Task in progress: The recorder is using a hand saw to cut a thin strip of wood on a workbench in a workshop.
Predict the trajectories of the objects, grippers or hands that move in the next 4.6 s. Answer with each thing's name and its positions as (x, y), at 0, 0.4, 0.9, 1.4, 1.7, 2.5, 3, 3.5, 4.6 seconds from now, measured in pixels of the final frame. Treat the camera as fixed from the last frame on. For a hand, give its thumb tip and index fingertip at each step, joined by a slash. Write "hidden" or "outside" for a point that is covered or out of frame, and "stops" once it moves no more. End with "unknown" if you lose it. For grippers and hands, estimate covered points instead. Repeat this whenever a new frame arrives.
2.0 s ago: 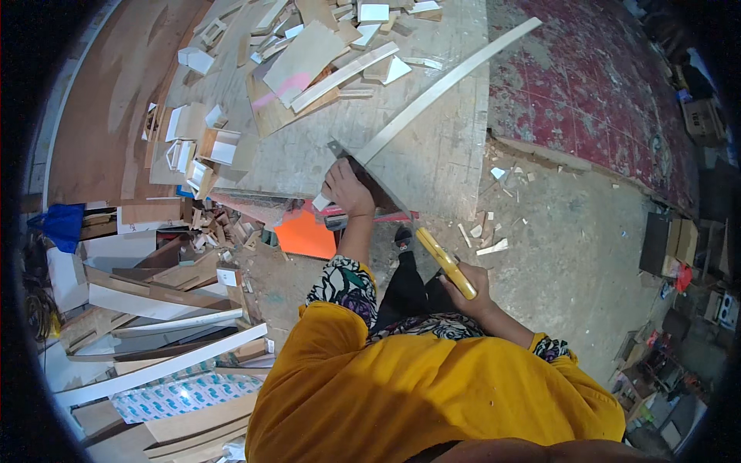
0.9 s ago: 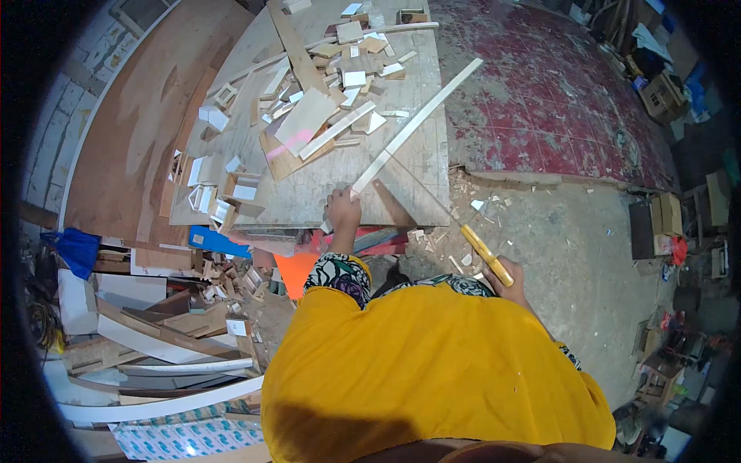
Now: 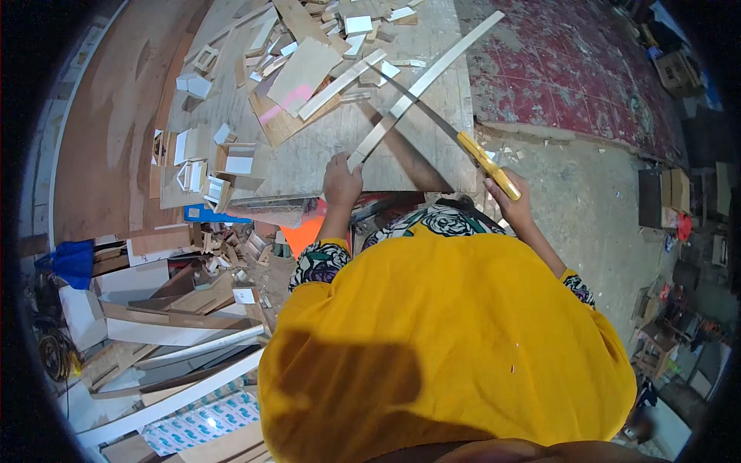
hand saw with yellow handle: (446, 127) (463, 93) (468, 93) (501, 103) (525, 130) (610, 181) (596, 144) (575, 125) (520, 186)
long thin pale wood strip: (405, 103) (411, 101) (387, 86) (403, 91) (425, 82) (554, 59) hidden (330, 192) (366, 182)
left hand: (360, 167)/(348, 158) (363, 173)/(364, 173) (372, 175)/(364, 168) (391, 158)/(406, 148) (422, 131)/(435, 127) (658, 131)/(678, 108) (694, 122)/(689, 98) (463, 139)/(458, 119) (468, 161)/(468, 144)
right hand: (485, 182)/(490, 181) (501, 147)/(507, 148) (506, 147)/(510, 147) (524, 160)/(529, 164) (537, 188)/(539, 194) (599, 221)/(595, 220) (595, 185)/(591, 182) (577, 170)/(574, 172) (524, 239)/(524, 242)

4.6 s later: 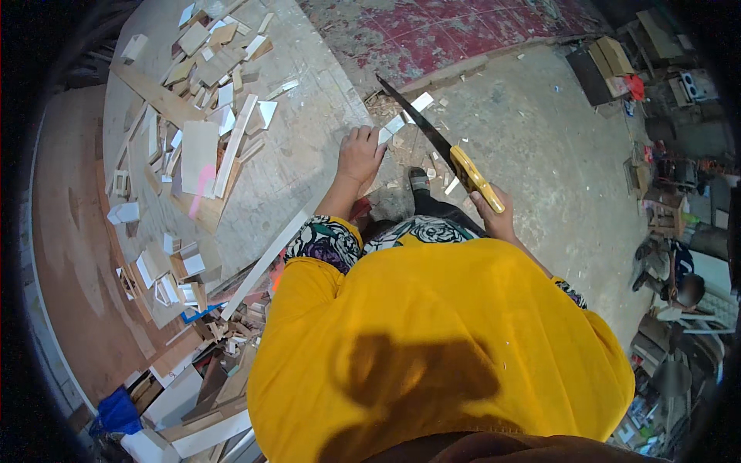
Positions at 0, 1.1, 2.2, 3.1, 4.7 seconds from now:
hand saw with yellow handle: (443, 146) (437, 133) (397, 158) (388, 161) (405, 176)
long thin pale wood strip: (303, 218) (315, 207) (306, 199) stops
left hand: (385, 147)/(377, 131) (375, 151)/(367, 138) (332, 148)/(325, 140) stops
right hand: (473, 195)/(475, 197) (482, 172)/(484, 173) (450, 196)/(454, 189) (440, 199)/(440, 193) (451, 223)/(444, 210)

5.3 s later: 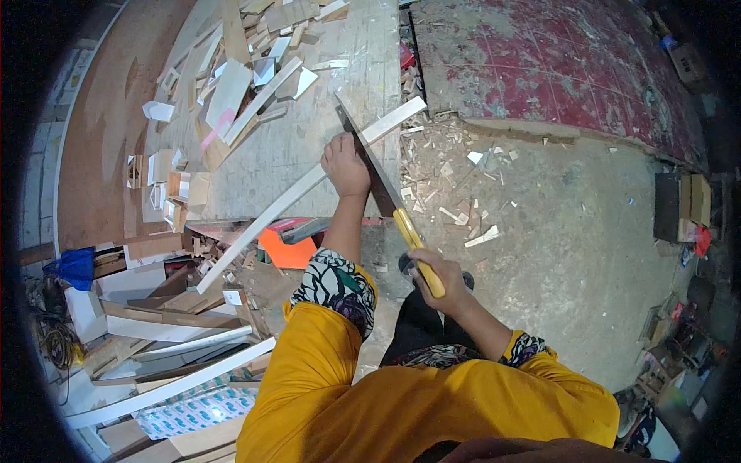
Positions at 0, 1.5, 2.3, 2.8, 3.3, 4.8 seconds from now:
hand saw with yellow handle: (391, 194) (384, 187) (371, 148) (366, 150) (378, 176) (363, 171)
long thin pale wood strip: (303, 186) (303, 185) (306, 183) (302, 187) (303, 198) (302, 201)
left hand: (351, 151)/(350, 136) (352, 148)/(352, 136) (356, 150)/(353, 137) (357, 150)/(350, 136) (354, 165)/(348, 150) (349, 167)/(345, 151)
right hand: (412, 272)/(409, 254) (401, 267)/(398, 245) (395, 221)/(393, 202) (397, 223)/(392, 198) (413, 245)/(407, 222) (404, 240)/(396, 216)

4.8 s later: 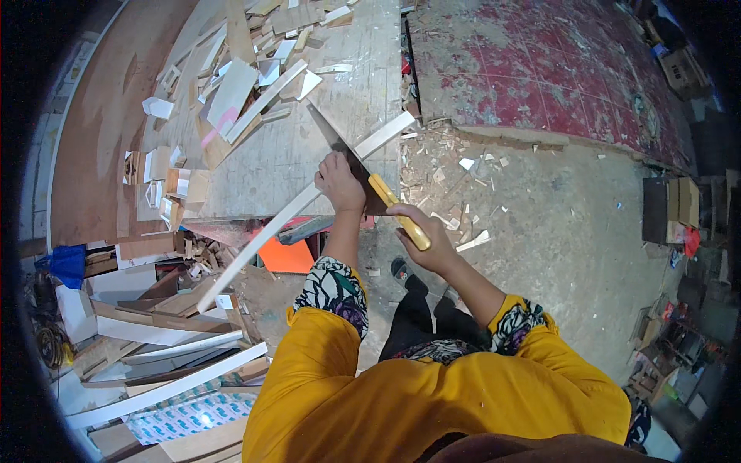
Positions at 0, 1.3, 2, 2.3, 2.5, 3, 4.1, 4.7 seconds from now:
hand saw with yellow handle: (365, 171) (404, 222) (388, 206) (381, 189) (385, 186) (378, 177) (405, 184) (402, 186)
long thin pale wood strip: (301, 201) (306, 201) (321, 217) (320, 218) (320, 215) (317, 218) (309, 219) (308, 211)
left hand: (348, 169)/(344, 153) (360, 178)/(356, 162) (373, 202)/(366, 185) (363, 195)/(360, 177) (364, 191)/(362, 176) (364, 191)/(362, 177) (350, 163)/(344, 151) (349, 166)/(338, 150)
right hand: (403, 238)/(397, 214) (432, 286)/(426, 270) (414, 273)/(410, 255) (410, 257)/(405, 239) (413, 258)/(409, 238) (411, 247)/(404, 229) (443, 249)/(437, 229) (446, 250)/(439, 224)

